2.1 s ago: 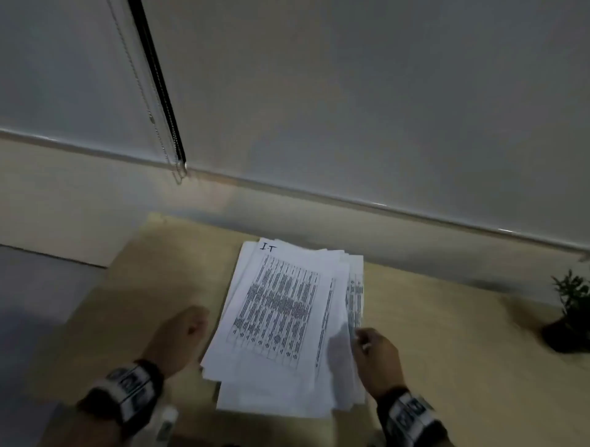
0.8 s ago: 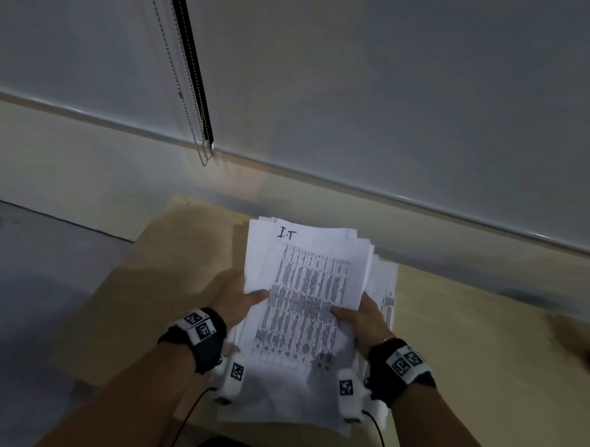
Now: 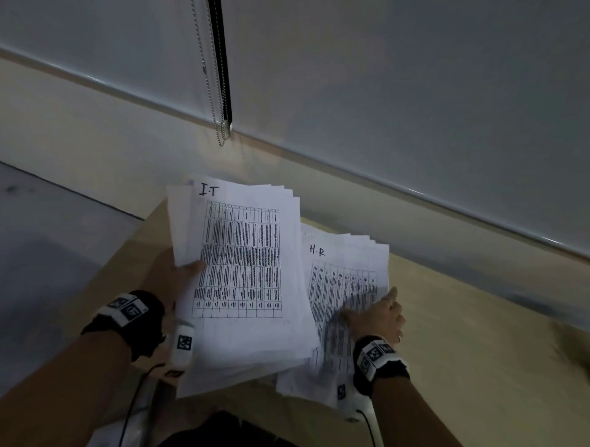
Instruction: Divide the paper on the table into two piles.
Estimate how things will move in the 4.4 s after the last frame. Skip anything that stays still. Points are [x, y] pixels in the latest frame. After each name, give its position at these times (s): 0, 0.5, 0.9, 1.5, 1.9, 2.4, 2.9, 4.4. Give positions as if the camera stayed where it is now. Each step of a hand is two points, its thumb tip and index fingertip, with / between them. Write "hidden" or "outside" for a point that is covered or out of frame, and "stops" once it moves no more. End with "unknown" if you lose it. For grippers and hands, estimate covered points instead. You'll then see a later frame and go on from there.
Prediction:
stack of printed papers marked I.T: [242, 277] [218, 280] [224, 281] [238, 296] [241, 374] [262, 313] [234, 291] [268, 311]
bunch of papers marked H.R: [341, 309] [335, 316] [332, 317] [379, 244] [283, 292] [269, 295] [236, 275] hidden
bunch of papers with small IT label: hidden hidden hidden hidden [346, 290] [346, 290] [324, 313] [262, 311]
left hand: [205, 261]/[205, 255] [178, 266]/[181, 260] [184, 268]/[186, 261] [216, 278]/[210, 270] [219, 267]/[228, 275] [246, 281]/[228, 269] [204, 268]/[193, 255] [246, 279]/[222, 276]
right hand: [342, 307]/[395, 291] [353, 316]/[379, 309] [356, 312]/[371, 300] [422, 233]/[428, 234] [331, 277]/[352, 262] [318, 293]/[312, 288] [337, 311]/[372, 295] [313, 301]/[321, 280]

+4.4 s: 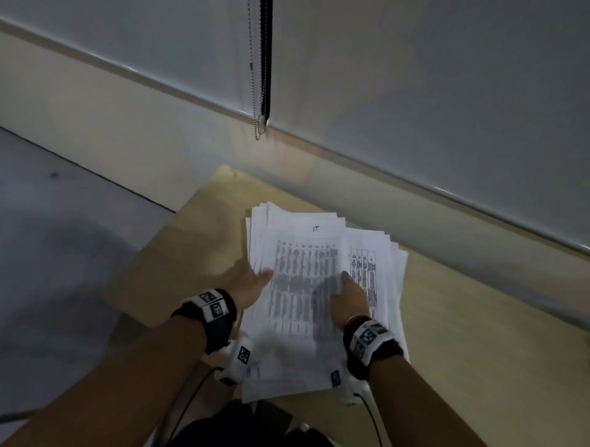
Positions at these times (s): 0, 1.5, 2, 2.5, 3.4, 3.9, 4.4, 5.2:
stack of printed papers marked I.T: [295, 300] [306, 233] [296, 225] [255, 231] [258, 267] [250, 290] [270, 293] [262, 286]
bunch of papers with small IT label: [302, 290] [308, 248] [298, 237] [259, 240] [256, 275] [242, 284] hidden hidden
bunch of papers marked Tasklist: [373, 286] [373, 286] [373, 286] [339, 296] [362, 290] [339, 238] [275, 282] [264, 281]
bunch of papers with printed tables: hidden hidden hidden hidden hidden hidden [369, 298] [345, 305]
left hand: [276, 266]/[252, 263] [274, 245]/[267, 229] [260, 237]/[253, 241] [224, 239]/[216, 250] [234, 273]/[224, 273] [258, 289]/[231, 283] [244, 282]/[238, 269] [230, 279]/[216, 264]
right hand: [339, 293]/[347, 274] [333, 243]/[348, 241] [339, 285]/[366, 272] [340, 304]/[390, 292] [377, 290]/[387, 291] [361, 249]/[371, 244] [319, 281]/[334, 272] [358, 311]/[371, 318]

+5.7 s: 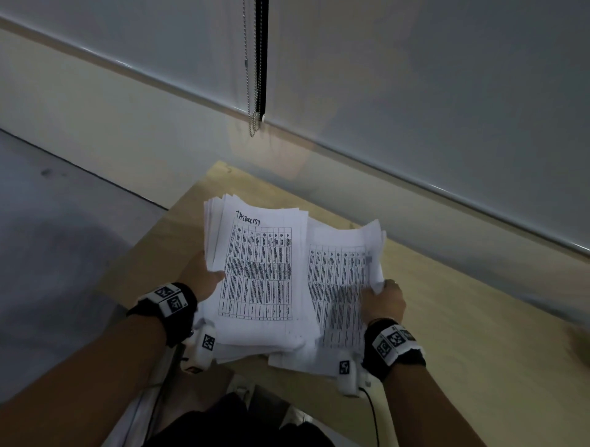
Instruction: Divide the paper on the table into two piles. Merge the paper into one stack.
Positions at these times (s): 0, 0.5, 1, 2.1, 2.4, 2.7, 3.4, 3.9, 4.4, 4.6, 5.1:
stack of printed papers marked I.T: [256, 278] [254, 277] [251, 298] [266, 288] [291, 297] [295, 287] [295, 279] [314, 209] [310, 222] stops
bunch of papers with printed tables: [338, 295] [360, 265] [300, 263] [265, 283] hidden hidden hidden hidden hidden hidden hidden
single printed sheet marked I.T: hidden [327, 353] [327, 353] [350, 225] [297, 279] [294, 278] [295, 270] [310, 215] [306, 233] stops
left hand: [223, 272]/[212, 259] [220, 270]/[214, 257] [232, 259]/[238, 264] [236, 280]/[233, 264] [258, 272]/[260, 274] [268, 267]/[263, 279] [270, 261]/[267, 246] [269, 224]/[261, 192] [265, 200]/[246, 181] [262, 178]/[237, 146] [248, 162]/[252, 154]
right hand: [372, 288]/[377, 287] [403, 254]/[405, 253] [335, 252]/[345, 249] [377, 236]/[381, 236] [327, 271]/[347, 270] [332, 271]/[353, 256] [325, 271]/[351, 275] [355, 232]/[368, 213] [351, 218]/[367, 201] [348, 211]/[370, 192] [378, 190]/[374, 181]

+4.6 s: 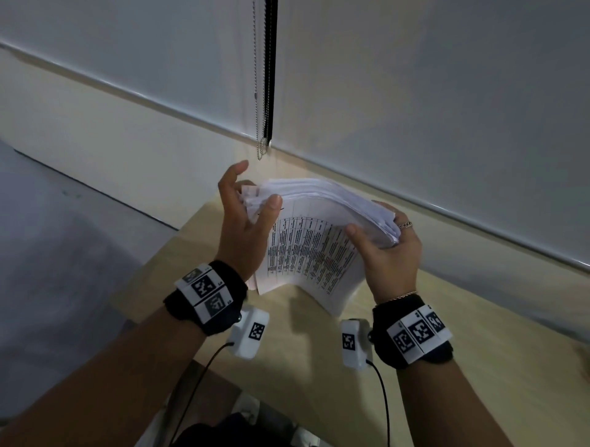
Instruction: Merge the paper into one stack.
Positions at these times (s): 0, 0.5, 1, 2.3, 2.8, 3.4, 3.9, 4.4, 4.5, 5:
left hand: [270, 199]/[248, 170] [258, 184]/[261, 177] [251, 177]/[256, 167] [284, 216]/[277, 199] [282, 216]/[275, 207] [268, 174]/[269, 176] [269, 178]/[272, 178] [276, 175]/[281, 170] [273, 174]/[279, 170] [286, 209]/[274, 186]
right hand: [351, 229]/[371, 210] [378, 209]/[374, 201] [350, 227]/[362, 219] [353, 225]/[366, 224] [355, 241]/[365, 230] [375, 216]/[376, 213] [361, 216]/[375, 205] [374, 220]/[375, 212] [380, 220]/[378, 210] [366, 232]/[378, 229]

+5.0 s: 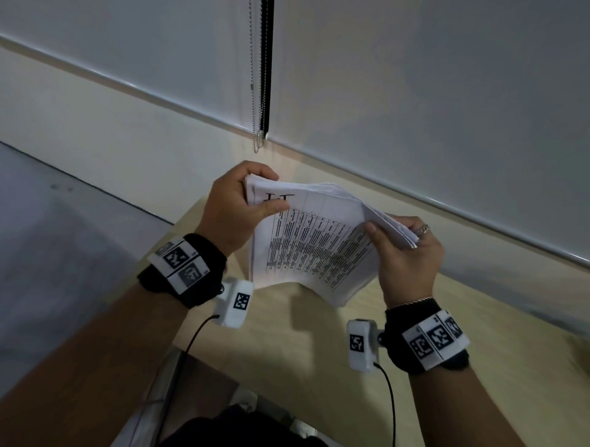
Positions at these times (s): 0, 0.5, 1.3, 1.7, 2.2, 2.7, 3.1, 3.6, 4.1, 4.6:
stack of printed papers marked I.T: [315, 240] [315, 247] [315, 246] [299, 223] [311, 231] [312, 264] [308, 260] [308, 255] [309, 258] [320, 261]
single printed sheet marked I.T: [313, 244] [315, 254] [314, 250] [297, 226] [307, 236] [308, 271] [304, 269] [304, 265] [305, 266] [320, 265]
left hand: [285, 205]/[272, 181] [278, 200]/[267, 186] [297, 202]/[287, 154] [284, 187]/[272, 188] [249, 223]/[243, 216] [256, 249]/[253, 245] [247, 219]/[254, 224] [269, 225]/[266, 210] [260, 241]/[261, 222] [318, 234]/[316, 228]
right hand: [365, 228]/[378, 225] [388, 217]/[382, 216] [354, 226]/[358, 215] [347, 218]/[393, 189] [385, 250]/[391, 243] [367, 275]/[382, 260] [383, 262]/[384, 259] [370, 261]/[373, 247] [370, 273]/[373, 255] [382, 240]/[387, 224]

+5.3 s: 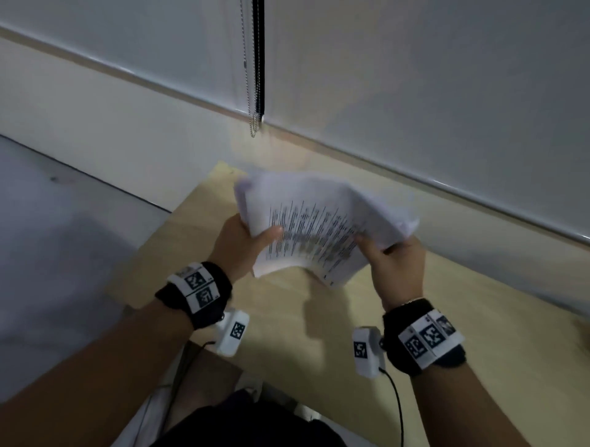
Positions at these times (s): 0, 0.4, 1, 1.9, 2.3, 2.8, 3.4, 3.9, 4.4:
stack of printed papers marked I.T: [315, 229] [313, 229] [306, 224] [309, 224] [311, 224] [319, 231] [326, 226] [299, 225] [312, 256]
single printed sheet marked I.T: [313, 233] [310, 237] [303, 236] [307, 234] [309, 234] [318, 240] [326, 230] [299, 225] [310, 263]
left hand: [283, 227]/[273, 224] [259, 188]/[244, 168] [243, 171]/[245, 149] [274, 190]/[248, 153] [276, 188]/[256, 157] [285, 206]/[269, 183] [323, 192]/[323, 129] [234, 191]/[233, 192] [255, 253]/[254, 243]
right hand: [359, 236]/[366, 225] [359, 210]/[383, 191] [368, 203]/[381, 188] [352, 220]/[375, 197] [350, 218]/[363, 205] [374, 208]/[385, 199] [355, 192]/[348, 189] [366, 231]/[412, 201] [367, 264]/[373, 260]

